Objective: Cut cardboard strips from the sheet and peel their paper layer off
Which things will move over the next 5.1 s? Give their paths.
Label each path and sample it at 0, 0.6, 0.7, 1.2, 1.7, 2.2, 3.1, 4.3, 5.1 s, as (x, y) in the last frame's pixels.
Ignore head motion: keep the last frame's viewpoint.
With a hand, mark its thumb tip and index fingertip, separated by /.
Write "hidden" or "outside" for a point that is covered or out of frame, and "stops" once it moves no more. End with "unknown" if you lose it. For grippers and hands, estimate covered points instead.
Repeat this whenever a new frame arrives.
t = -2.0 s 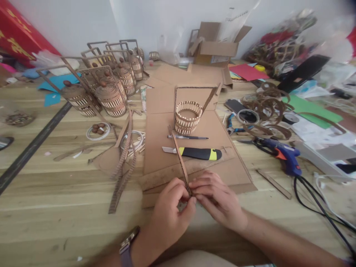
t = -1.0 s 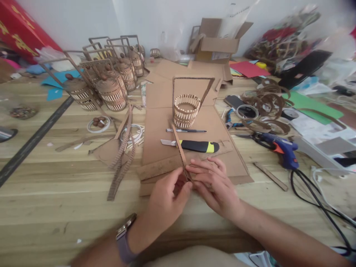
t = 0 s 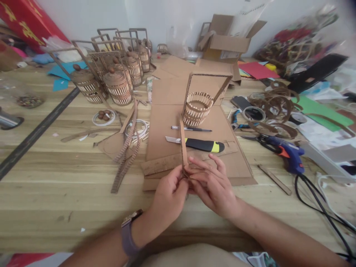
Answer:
corrugated cardboard strip: (184, 151) (183, 150) (182, 151) (182, 151) (182, 151) (182, 154) (186, 155) (190, 158) (186, 161)
peeled brown paper layer: hidden hidden hidden hidden hidden (195, 169) (200, 167) (208, 166) (209, 172)
left hand: (189, 178)/(199, 173) (186, 180)/(196, 172) (186, 180)/(194, 172) (187, 173)/(193, 166) (190, 177)/(195, 171) (189, 173)/(194, 169) (193, 178)/(199, 174) (198, 182)/(205, 178) (192, 177)/(200, 180)
right hand: (194, 178)/(191, 183) (192, 181)/(187, 185) (191, 181)/(187, 184) (190, 178)/(183, 176) (194, 174)/(188, 175) (194, 174)/(188, 175) (198, 171)/(195, 172) (205, 169)/(199, 165) (198, 173)/(191, 175)

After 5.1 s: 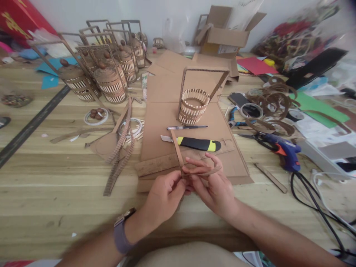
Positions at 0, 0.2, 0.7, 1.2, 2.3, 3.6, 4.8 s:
corrugated cardboard strip: (181, 161) (181, 161) (182, 172) (184, 165) (183, 176) (185, 182) (183, 192)
peeled brown paper layer: (205, 173) (207, 171) (204, 178) (210, 170) (214, 164) (221, 152) (210, 148)
left hand: (187, 178)/(195, 181) (188, 179)/(196, 186) (186, 175)/(190, 181) (189, 179)/(197, 184) (187, 174)/(194, 177) (191, 180)/(196, 190) (190, 174)/(192, 181)

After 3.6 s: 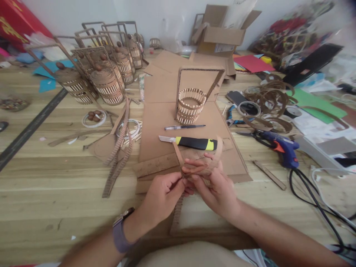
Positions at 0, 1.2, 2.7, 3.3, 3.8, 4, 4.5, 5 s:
corrugated cardboard strip: (183, 182) (181, 192) (182, 195) (184, 202) (181, 202) (180, 202) (183, 204) (182, 205)
peeled brown paper layer: (218, 151) (207, 147) (224, 146) (218, 143) (202, 144) (201, 145) (211, 143) (202, 145)
left hand: (189, 180)/(194, 190) (188, 174)/(191, 181) (188, 174)/(194, 177) (191, 179)/(195, 189) (187, 170)/(193, 174) (188, 170)/(194, 173) (190, 174)/(196, 174) (187, 171)/(194, 175)
right hand: (194, 173)/(186, 172) (187, 176)/(183, 171) (192, 174)/(186, 172) (196, 170)/(190, 167) (189, 173)/(181, 168) (188, 173)/(180, 169) (194, 168)/(189, 164) (189, 171)/(183, 169)

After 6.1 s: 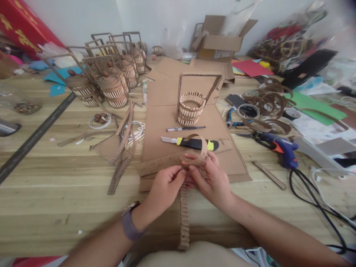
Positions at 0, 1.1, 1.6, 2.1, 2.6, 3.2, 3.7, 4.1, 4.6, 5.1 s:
corrugated cardboard strip: (184, 206) (181, 205) (184, 207) (181, 210) (178, 208) (224, 207) (135, 166) (101, 150) stops
peeled brown paper layer: (204, 144) (208, 148) (219, 140) (210, 140) (266, 122) (247, 134) stops
clear plastic ruler: (177, 159) (177, 159) (177, 159) (177, 159) (177, 159) (177, 159) (177, 159) (177, 159) (208, 163) (207, 160)
left hand: (189, 168)/(194, 178) (190, 164)/(194, 169) (190, 165)/(195, 170) (190, 166)/(192, 174) (187, 162)/(190, 164) (235, 202)/(220, 227) unknown
right hand: (191, 165)/(186, 165) (188, 164)/(183, 163) (194, 162)/(187, 160) (190, 163)/(185, 162) (253, 126)/(248, 128) (245, 177)/(246, 201) (253, 167)/(252, 167) (261, 160)/(260, 161) (234, 153)/(233, 147) (204, 143)/(200, 135)

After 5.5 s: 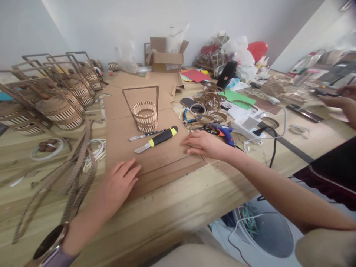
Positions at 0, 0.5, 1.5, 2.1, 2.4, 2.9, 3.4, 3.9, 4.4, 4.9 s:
clear plastic ruler: (161, 161) (163, 165) (160, 161) (153, 164) (153, 165) (154, 166) (159, 166) (160, 165) (162, 163) (157, 166)
left hand: (136, 176)/(140, 167) (125, 181)/(129, 172) (129, 191)/(131, 176) (115, 180)/(123, 173) (118, 183)/(124, 175) (119, 185)/(124, 178) (116, 183)/(129, 178) (120, 183)/(131, 180) (147, 172)/(159, 166) (129, 180)/(142, 174)
right hand: (185, 151)/(181, 145) (196, 159)/(189, 152) (197, 159)/(187, 148) (193, 151)/(186, 148) (194, 153)/(187, 149) (196, 154)/(188, 149) stops

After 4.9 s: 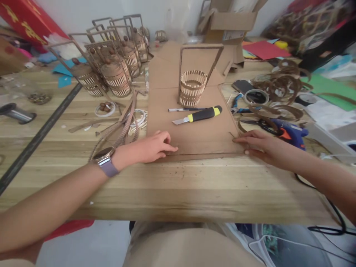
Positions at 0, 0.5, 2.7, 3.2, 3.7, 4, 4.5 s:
clear plastic ruler: (197, 148) (196, 148) (220, 144) (219, 145) (219, 146) (215, 150) (220, 146)
black and clear pen: (186, 110) (186, 110) (186, 110) (184, 111) (294, 128) (265, 158) (249, 156)
left hand: (164, 153)/(177, 152) (164, 155)/(177, 152) (217, 152)/(216, 147) unknown
right hand: (245, 149)/(231, 142) (245, 150)/(231, 142) (230, 118)/(224, 121) (202, 104)/(199, 108) (267, 133)/(269, 135) (235, 155)/(238, 159) (223, 155)/(225, 158)

